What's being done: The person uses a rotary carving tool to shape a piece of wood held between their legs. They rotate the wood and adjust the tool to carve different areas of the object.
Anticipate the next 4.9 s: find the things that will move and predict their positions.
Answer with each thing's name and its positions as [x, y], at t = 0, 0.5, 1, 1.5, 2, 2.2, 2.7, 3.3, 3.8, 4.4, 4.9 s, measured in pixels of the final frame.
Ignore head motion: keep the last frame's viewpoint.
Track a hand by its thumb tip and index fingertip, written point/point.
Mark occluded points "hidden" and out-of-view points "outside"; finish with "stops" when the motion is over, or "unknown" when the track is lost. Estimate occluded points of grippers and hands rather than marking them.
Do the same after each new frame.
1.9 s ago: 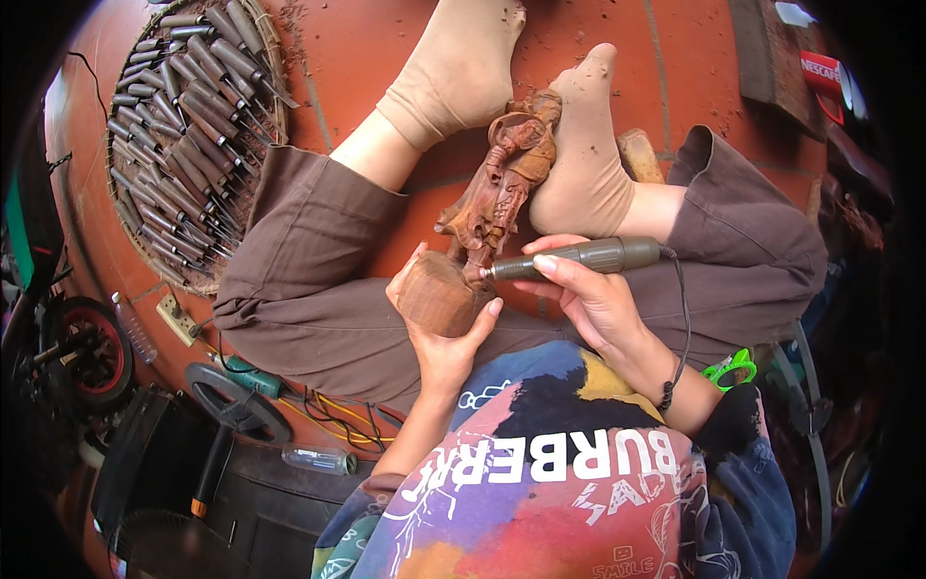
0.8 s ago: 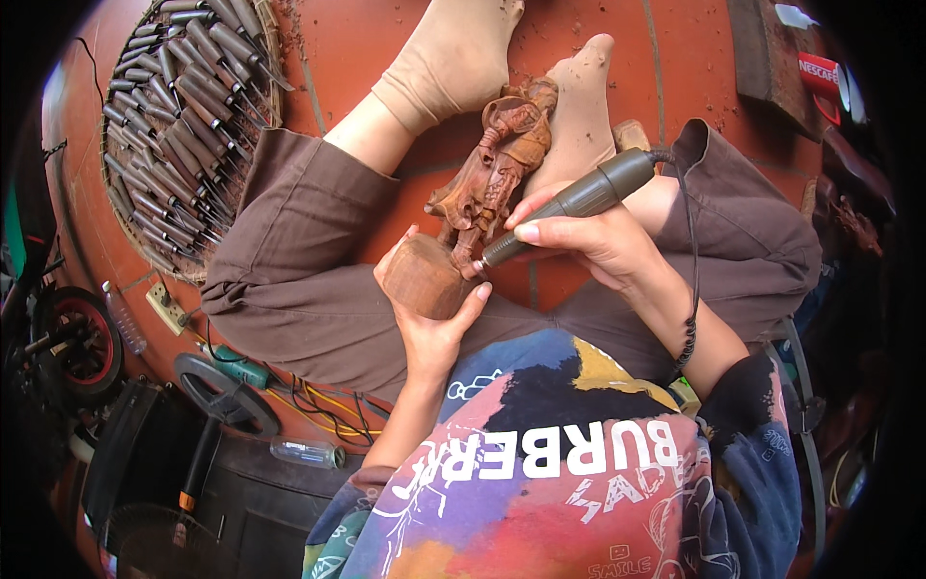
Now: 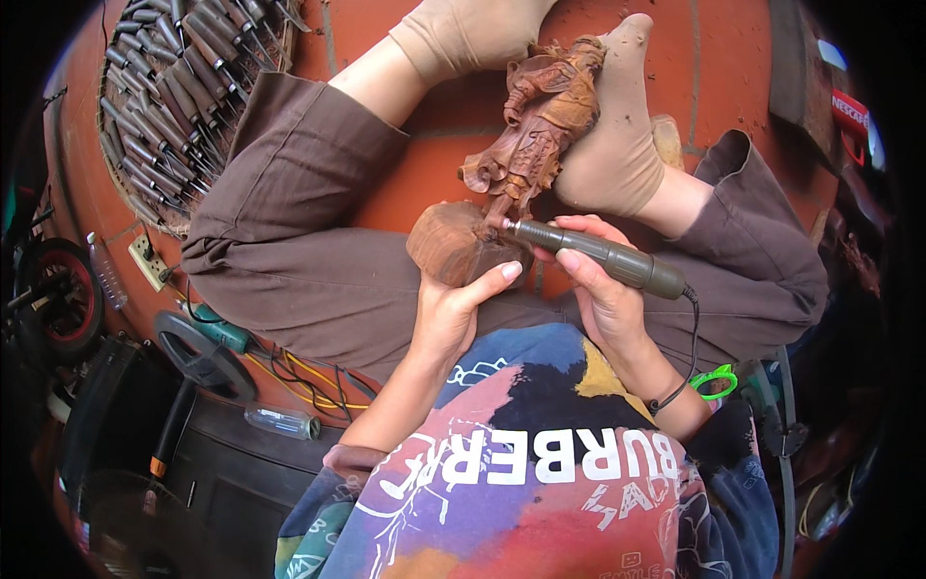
carved wooden figurine on a round base: [517, 162] [518, 162] [518, 163] [519, 160] [518, 161] [517, 158] [494, 138] [384, 156] [452, 265] [448, 257] [449, 257]
dark green corded rotary carving tool: [599, 253] [599, 254] [604, 248] [609, 237] [598, 247] [636, 242] [728, 289] [751, 272] [628, 219] [607, 210] [609, 214]
left hand: [513, 271]/[486, 218] [514, 269]/[484, 217] [516, 269]/[486, 217] [518, 267]/[484, 214] [516, 270]/[483, 214] [501, 281]/[453, 211] [581, 71]/[571, 33] [251, 181]/[239, 179] [357, 345]/[374, 328] [349, 328]/[369, 316] [349, 326]/[368, 313]
right hand: [563, 258]/[558, 219] [569, 250]/[562, 212] [560, 249]/[562, 217] [552, 234]/[553, 206] [563, 242]/[557, 212] [617, 237]/[603, 206] [727, 284]/[714, 240] [755, 269]/[745, 219] [601, 221]/[589, 168] [575, 211]/[571, 170] [559, 211]/[560, 176]

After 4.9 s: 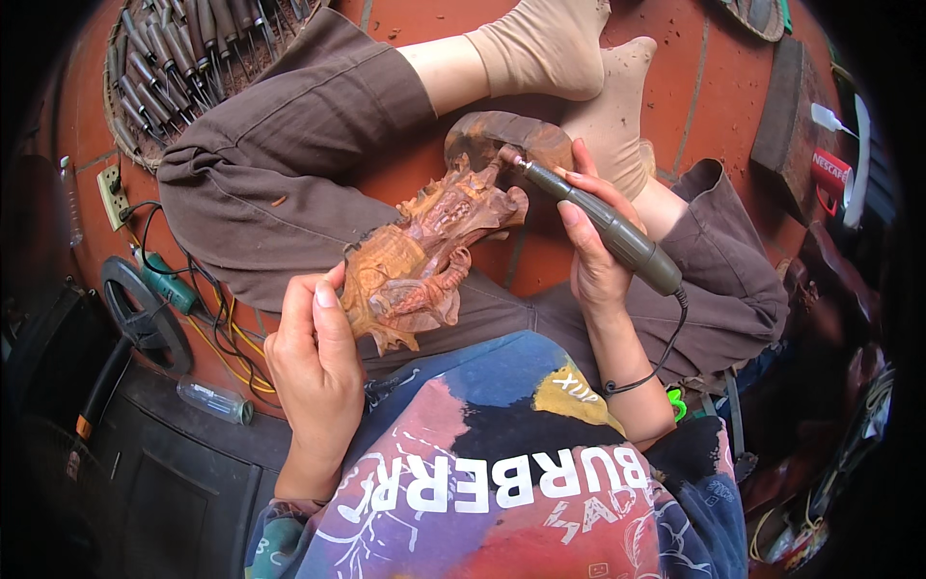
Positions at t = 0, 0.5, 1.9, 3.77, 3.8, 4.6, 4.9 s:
carved wooden figurine on a round base: [441, 232] [442, 230] [440, 231] [445, 248] [444, 247] [447, 247] [447, 268]
dark green corded rotary carving tool: [605, 220] [596, 219] [594, 232] [582, 239] [578, 240] [588, 240] [598, 223]
left hand: [320, 285]/[341, 279] [323, 286]/[342, 281] [324, 286]/[345, 279] [442, 362]/[415, 295] [442, 361]/[417, 297] [433, 367]/[433, 324] [432, 373]/[439, 357]
right hand: [557, 209]/[564, 177] [551, 211]/[557, 181] [552, 223]/[561, 189] [533, 229]/[539, 202] [530, 230]/[537, 204] [534, 232]/[541, 197] [546, 227]/[550, 194]

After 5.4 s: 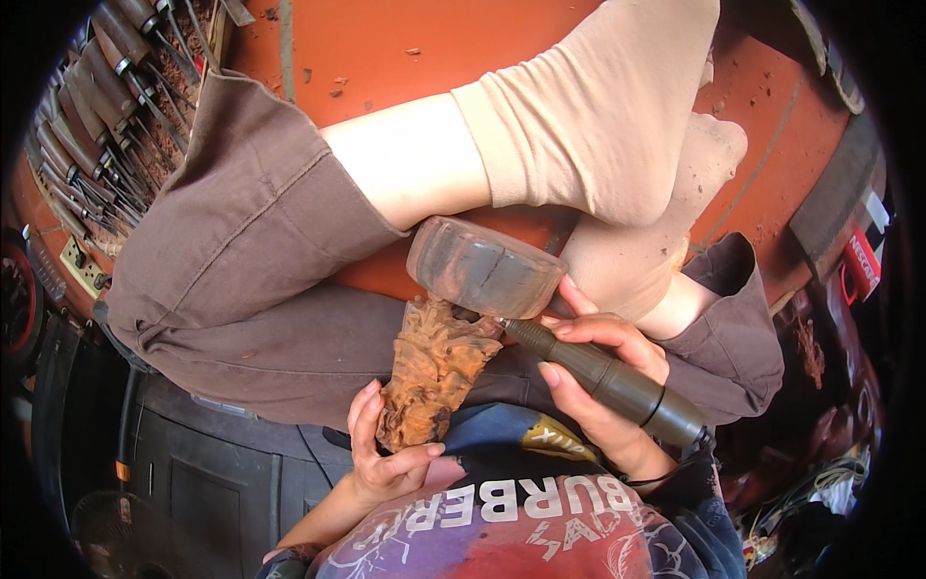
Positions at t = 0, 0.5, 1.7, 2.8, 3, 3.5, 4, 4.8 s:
dark green corded rotary carving tool: [602, 375] [600, 379] [595, 357] [603, 374] [590, 391] [605, 361] [599, 371] [590, 370]
left hand: [433, 443]/[438, 450] [433, 437]/[442, 445] [422, 444]/[421, 452] [428, 430]/[439, 432] [431, 427]/[442, 428] [434, 427]/[444, 426] [431, 426]/[434, 422] [426, 426]/[421, 421]
right hand: [539, 364]/[554, 331] [533, 364]/[548, 336] [533, 366]/[555, 332] [540, 359]/[562, 339] [530, 360]/[549, 347] [529, 343]/[548, 329] [536, 351]/[560, 339] [536, 354]/[561, 346]

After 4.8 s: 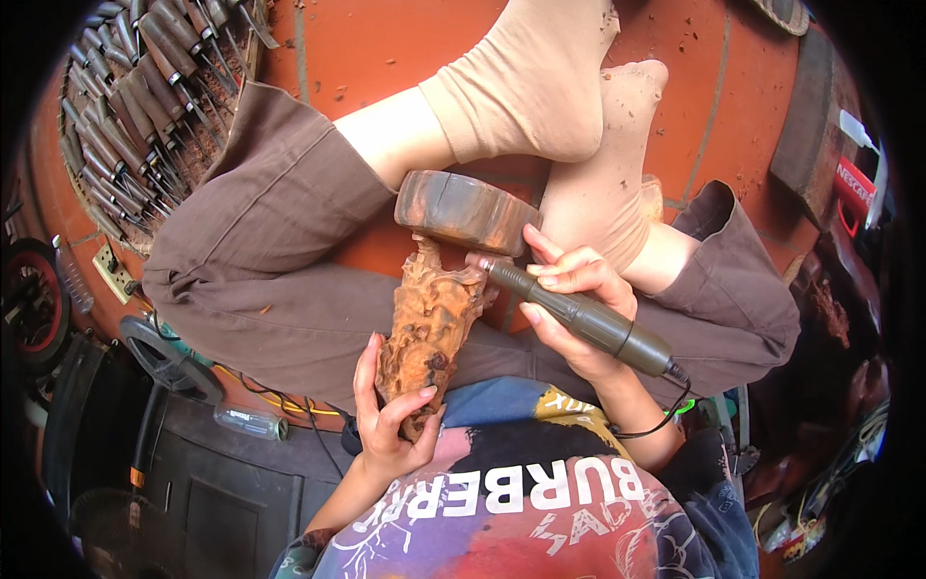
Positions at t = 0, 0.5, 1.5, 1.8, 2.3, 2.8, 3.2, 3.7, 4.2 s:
dark green corded rotary carving tool: [582, 313] [599, 313] [593, 349] [574, 343] [570, 341] [580, 334] [588, 303] [590, 280] [586, 319]
left hand: [436, 406]/[426, 389] [447, 414]/[422, 381] [529, 432]/[535, 380] [532, 322]/[560, 299] [528, 312]/[561, 297] [526, 305]/[563, 291] [533, 280]/[575, 270] [527, 263]/[576, 251] [543, 302]/[574, 289]
right hand: [527, 303]/[548, 289] [552, 318]/[574, 294] [544, 339]/[574, 310] [523, 332]/[541, 301] [518, 327]/[530, 292] [524, 322]/[536, 286] [532, 305]/[532, 267] [533, 291]/[527, 255] [535, 319]/[541, 282]

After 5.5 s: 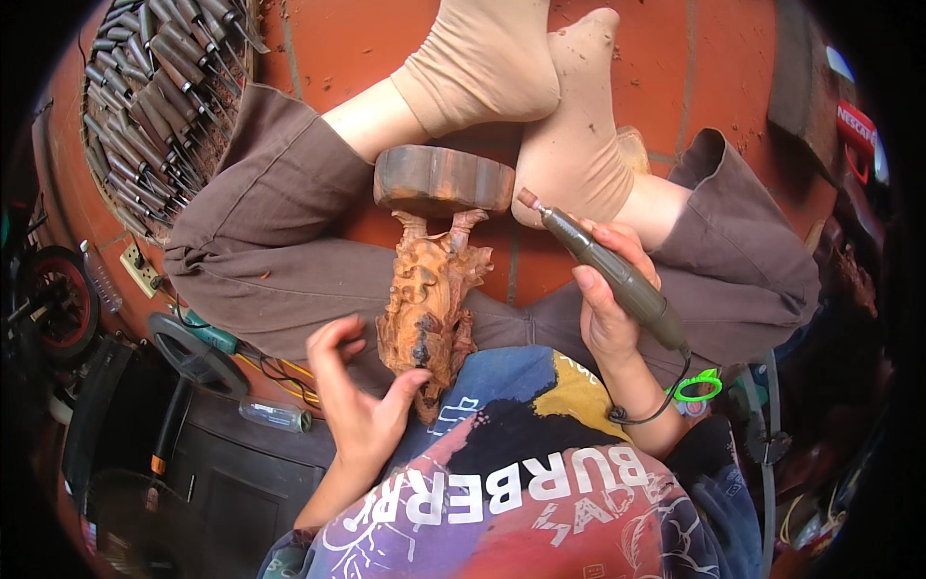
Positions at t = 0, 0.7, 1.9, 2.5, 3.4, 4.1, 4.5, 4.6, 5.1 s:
carved wooden figurine on a round base: [431, 278] [448, 288] [430, 270] stops
dark green corded rotary carving tool: [618, 278] [582, 284] [573, 265] [572, 252] [553, 296] [569, 288] [525, 330] [514, 336] [514, 333]
left hand: [433, 374]/[364, 315] [442, 363]/[391, 300] [570, 419]/[549, 259] [574, 410]/[553, 249] [544, 439]/[521, 269] [546, 431]/[534, 268] [507, 438]/[497, 272] [497, 434]/[491, 277] [489, 433]/[473, 283]
right hand: [566, 274]/[588, 232] [526, 287]/[535, 251] [528, 273]/[530, 234] [532, 262]/[538, 222] [506, 295]/[511, 245] [515, 288]/[525, 243] [490, 295]/[497, 257] [485, 301]/[495, 266] [475, 307]/[481, 272]

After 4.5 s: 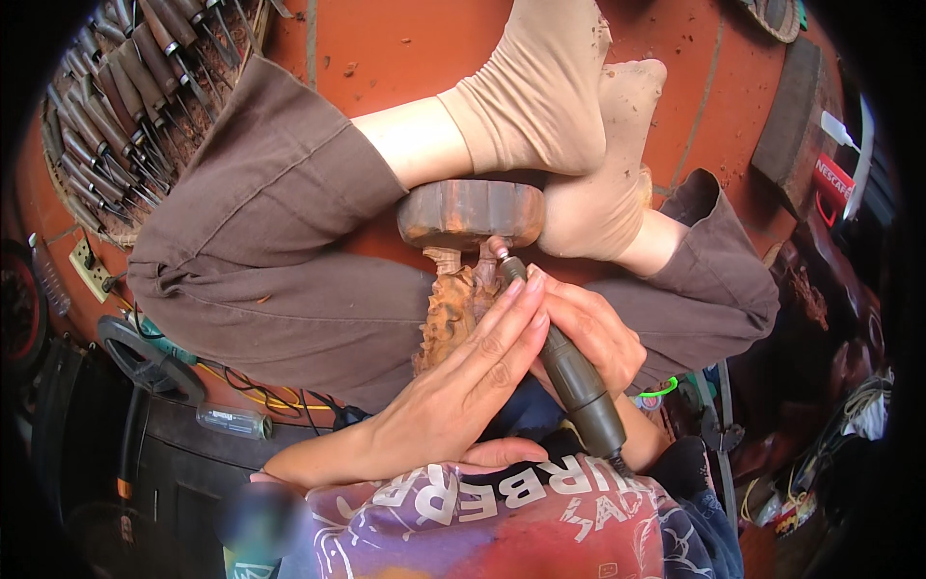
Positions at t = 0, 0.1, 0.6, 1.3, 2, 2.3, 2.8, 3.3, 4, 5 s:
dark green corded rotary carving tool: [564, 362] [554, 367] [551, 363] [536, 359] [524, 367] [520, 370] [525, 362] [580, 322] [585, 285] [584, 275]
left hand: [544, 457]/[549, 312] [535, 454]/[543, 315] [524, 453]/[523, 320] [528, 446]/[507, 301] [523, 450]/[495, 302] [523, 451]/[488, 300] [521, 451]/[489, 302] [554, 438]/[549, 296] [562, 403]/[570, 288] [564, 444]/[599, 340]
right hand: [521, 324]/[536, 290] [517, 330]/[533, 299] [502, 334]/[516, 302] [500, 332]/[508, 287] [501, 338]/[500, 289] [501, 337]/[497, 288] [498, 336]/[498, 293] [529, 312]/[538, 278] [549, 292]/[543, 261] [563, 278]/[539, 249]

